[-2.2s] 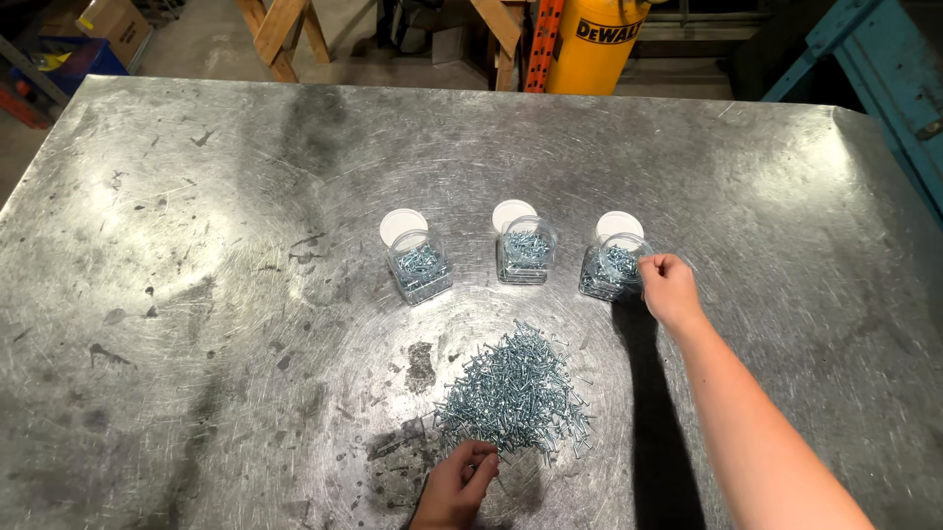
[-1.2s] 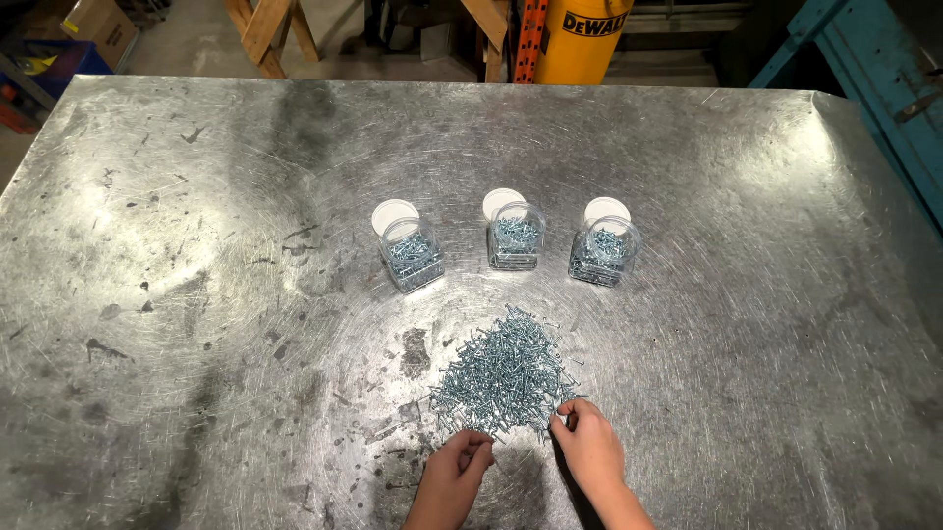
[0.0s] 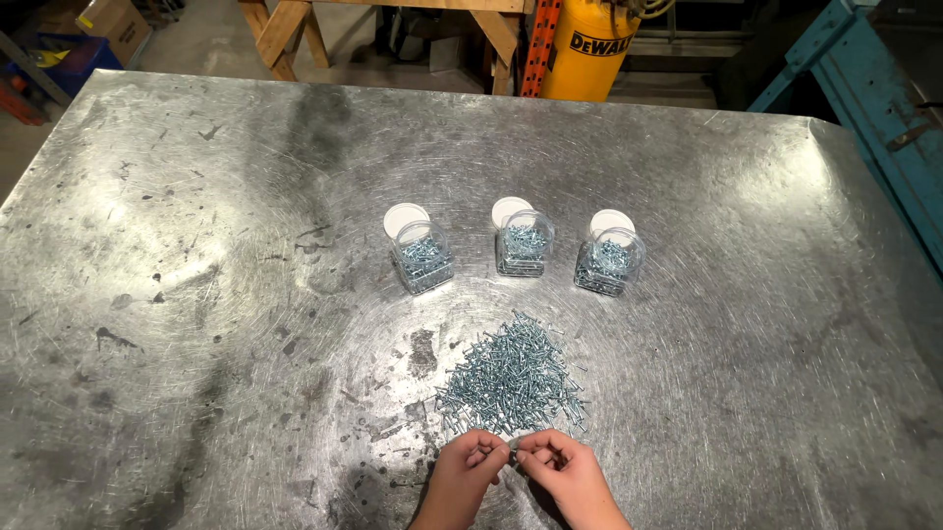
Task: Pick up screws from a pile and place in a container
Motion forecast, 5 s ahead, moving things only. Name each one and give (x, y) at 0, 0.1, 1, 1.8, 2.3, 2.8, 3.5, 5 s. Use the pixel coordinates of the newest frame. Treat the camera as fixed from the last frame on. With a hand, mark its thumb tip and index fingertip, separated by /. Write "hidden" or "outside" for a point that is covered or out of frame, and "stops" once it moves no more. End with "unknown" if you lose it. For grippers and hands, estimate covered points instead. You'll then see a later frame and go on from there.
small silver screw: (513, 452) (510, 451) (411, 265) hidden hidden hidden hidden hidden
small silver screw: hidden hidden hidden hidden hidden (508, 433) (515, 443) (528, 424)
left hand: (506, 451)/(507, 459) (502, 453)/(503, 459) (408, 262)/(411, 268) (433, 419)/(443, 437) (461, 429)/(462, 452) (479, 431)/(481, 446) (512, 449)/(512, 453) (501, 436)/(501, 430)
right hand: (519, 458)/(517, 449) (517, 456)/(514, 446) (528, 446)/(521, 439) (517, 454)/(525, 451) (513, 437)/(518, 446) (507, 438)/(513, 438) (520, 463)/(522, 464) (533, 420)/(527, 433)

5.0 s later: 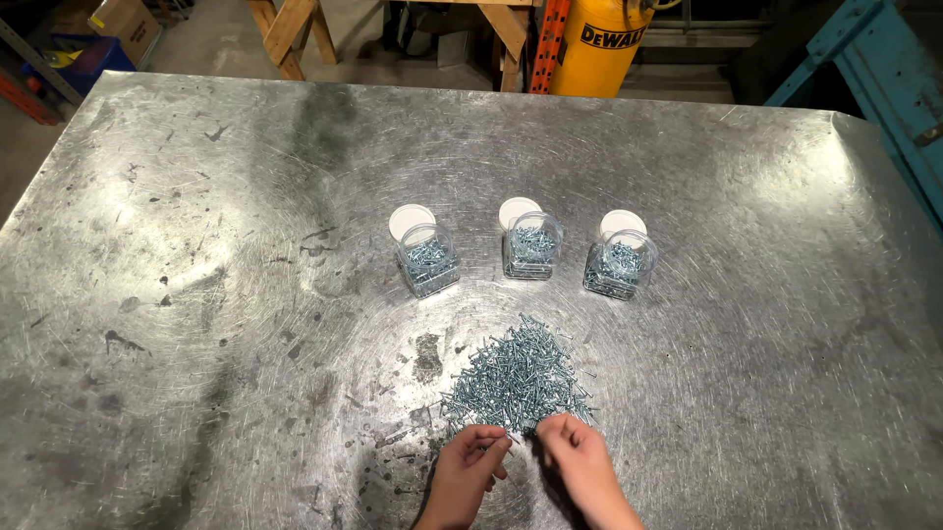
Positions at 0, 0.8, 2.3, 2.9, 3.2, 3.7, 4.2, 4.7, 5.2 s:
small silver screw: (535, 431) (550, 237) hidden hidden hidden hidden hidden hidden hidden
small silver screw: hidden hidden (542, 404) (528, 436) (529, 436) (625, 345) (639, 264) hidden hidden
left hand: (507, 443)/(507, 437) (494, 447)/(496, 452) (523, 414)/(520, 396) (519, 439)/(524, 428) (522, 437)/(526, 427) (508, 441)/(508, 430) (508, 435)/(509, 430) (501, 438)/(501, 445) (503, 452)/(504, 464)
right hand: (540, 427)/(534, 440) (552, 236)/(547, 240) (545, 405)/(541, 406) (535, 441)/(532, 447) (536, 441)/(533, 447) (628, 344)/(623, 347) (642, 267)/(640, 264) (582, 419)/(581, 411) (570, 407)/(576, 407)

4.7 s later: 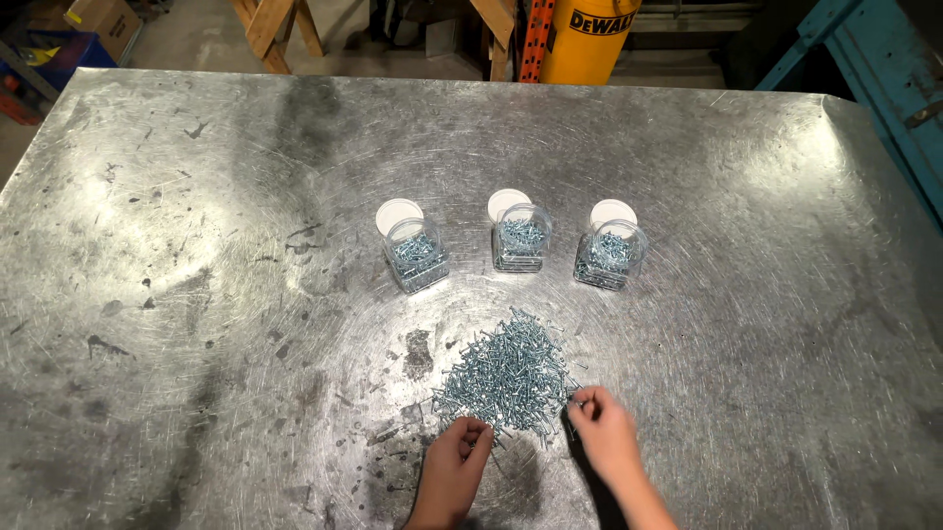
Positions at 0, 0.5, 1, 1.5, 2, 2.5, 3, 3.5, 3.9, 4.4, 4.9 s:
small silver screw: hidden hidden (563, 394) (527, 357) (439, 251) hidden hidden hidden hidden hidden hidden
left hand: (490, 433)/(491, 439) (493, 448)/(494, 458) (495, 448)/(495, 462) (493, 447)/(493, 460) (478, 462)/(471, 480) (467, 460)/(460, 476) (477, 454)/(471, 462) (484, 420)/(478, 406) (483, 417)/(477, 410) (489, 423)/(488, 415) (508, 435)/(508, 427)
right hand: (572, 412)/(571, 403) (561, 400)/(566, 399) (568, 401)/(565, 401) (529, 360)/(531, 363) (439, 251)/(441, 247) (486, 292)/(484, 304) (553, 470)/(554, 459) (542, 435)/(541, 423) (537, 444)/(531, 433) (522, 435)/(514, 424) (516, 431)/(518, 436)

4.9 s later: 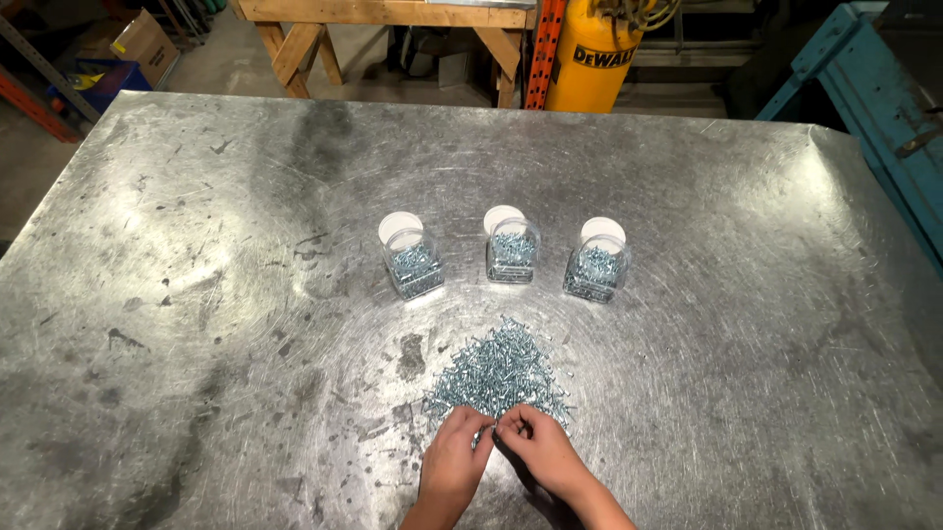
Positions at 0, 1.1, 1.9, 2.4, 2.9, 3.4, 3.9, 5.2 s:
small silver screw: hidden hidden (515, 453) (511, 446) (618, 287) hidden hidden hidden
left hand: (492, 433)/(492, 426) (474, 431)/(468, 430) (479, 426)/(483, 427) (508, 445)/(508, 443) (496, 457)/(499, 456) (496, 448)/(500, 452) (495, 461)/(499, 465) (497, 473)/(501, 476)
right hand: (499, 429)/(501, 434) (555, 333)/(553, 332) (520, 461)/(513, 453) (514, 451)/(513, 456) (626, 286)/(622, 287) (623, 306)/(620, 303) (545, 433)/(553, 428) (524, 464)/(526, 467)

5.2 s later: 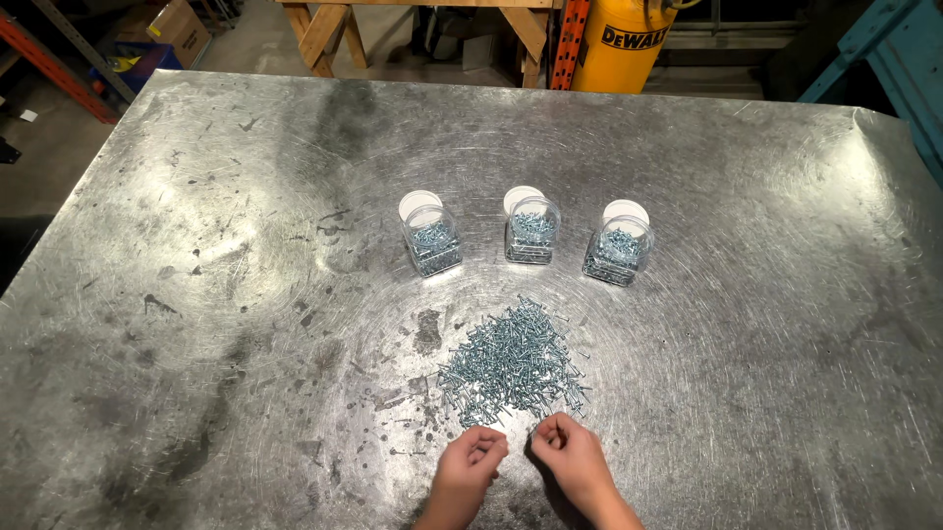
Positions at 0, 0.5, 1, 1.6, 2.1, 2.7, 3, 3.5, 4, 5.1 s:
small silver screw: (532, 434) (509, 432) (483, 322) hidden hidden hidden hidden hidden hidden hidden
small silver screw: hidden hidden hidden hidden hidden (528, 391) (522, 375) (490, 394) (474, 391) (437, 231)
left hand: (506, 447)/(510, 451) (503, 436)/(502, 433) (477, 429)/(477, 426) (457, 422)/(462, 427) (459, 423)/(462, 428) (461, 440)/(464, 449) (466, 445)/(471, 450) (485, 401)/(486, 403) (467, 399)/(471, 402) (451, 403)/(454, 416)
right hand: (533, 441)/(536, 444) (515, 442)/(513, 437) (484, 321)/(490, 330) (461, 263)/(467, 250) (516, 407)/(523, 398) (529, 397)/(529, 394) (524, 375)/(519, 381) (495, 394)/(492, 399) (478, 389)/(480, 396) (439, 226)/(444, 226)

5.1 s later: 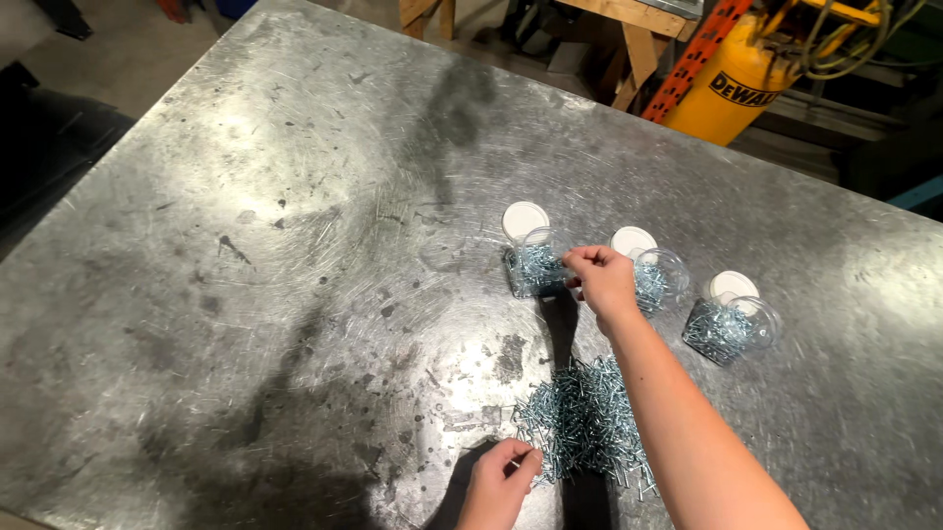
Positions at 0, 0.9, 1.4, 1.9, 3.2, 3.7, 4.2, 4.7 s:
small silver screw: hidden hidden hidden (564, 448) (665, 259) hidden hidden hidden
left hand: (539, 453)/(539, 468) (530, 439)/(524, 432) (511, 449)/(523, 430) (572, 453)/(567, 442) (665, 229)/(670, 241) (668, 223)/(679, 245) (660, 286)/(669, 303) (593, 467)/(596, 485)
right hand: (565, 256)/(570, 257) (592, 502)/(584, 492) (587, 528)/(579, 518) (586, 525)/(579, 515) unknown

